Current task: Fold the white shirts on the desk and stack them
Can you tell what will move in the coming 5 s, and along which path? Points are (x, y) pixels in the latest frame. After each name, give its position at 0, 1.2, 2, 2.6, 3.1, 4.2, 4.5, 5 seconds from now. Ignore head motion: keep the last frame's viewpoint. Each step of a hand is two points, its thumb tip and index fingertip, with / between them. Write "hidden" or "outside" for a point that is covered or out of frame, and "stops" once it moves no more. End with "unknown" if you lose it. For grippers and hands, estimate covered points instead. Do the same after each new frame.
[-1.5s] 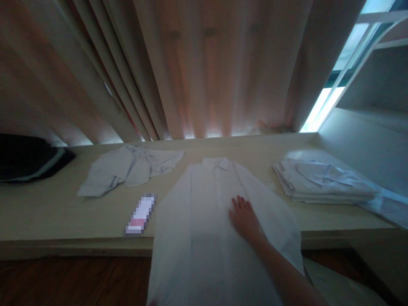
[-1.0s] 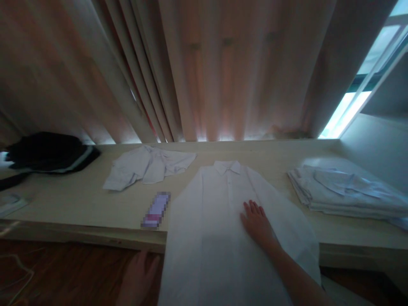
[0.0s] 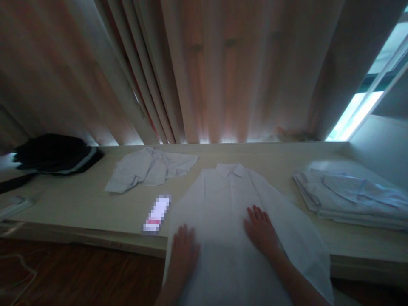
left hand: (192, 245)/(193, 231) (193, 249)/(192, 233) (195, 249)/(192, 233) (196, 249)/(192, 232) (193, 249)/(192, 233) (198, 285)/(198, 266) stops
right hand: (246, 221)/(249, 209) outside outside outside outside (241, 242)/(238, 242) (239, 237)/(238, 237) (240, 234)/(238, 235)

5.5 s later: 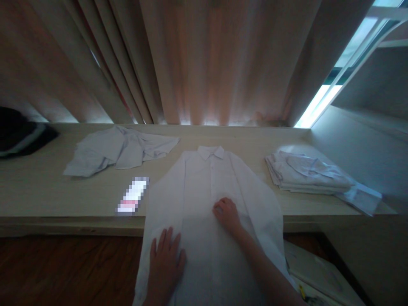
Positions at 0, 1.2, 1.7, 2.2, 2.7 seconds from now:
left hand: (178, 250)/(179, 236) (211, 247)/(212, 247) (214, 246)/(217, 249) (212, 244)/(215, 251) (216, 249)/(215, 250)
right hand: (216, 207)/(215, 208) (238, 238)/(232, 237) stops

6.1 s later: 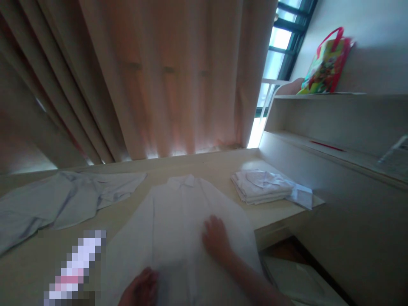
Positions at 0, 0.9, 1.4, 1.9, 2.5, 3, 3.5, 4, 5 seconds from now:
left hand: (154, 266)/(153, 271) (171, 230)/(171, 222) (168, 241)/(169, 228) (171, 234)/(169, 224) (170, 235)/(168, 224) (170, 235)/(168, 225) (169, 235)/(167, 223) (169, 235)/(167, 224) (169, 235)/(169, 228)
right hand: (204, 234)/(204, 224) (193, 221)/(193, 214) (195, 223)/(195, 214) stops

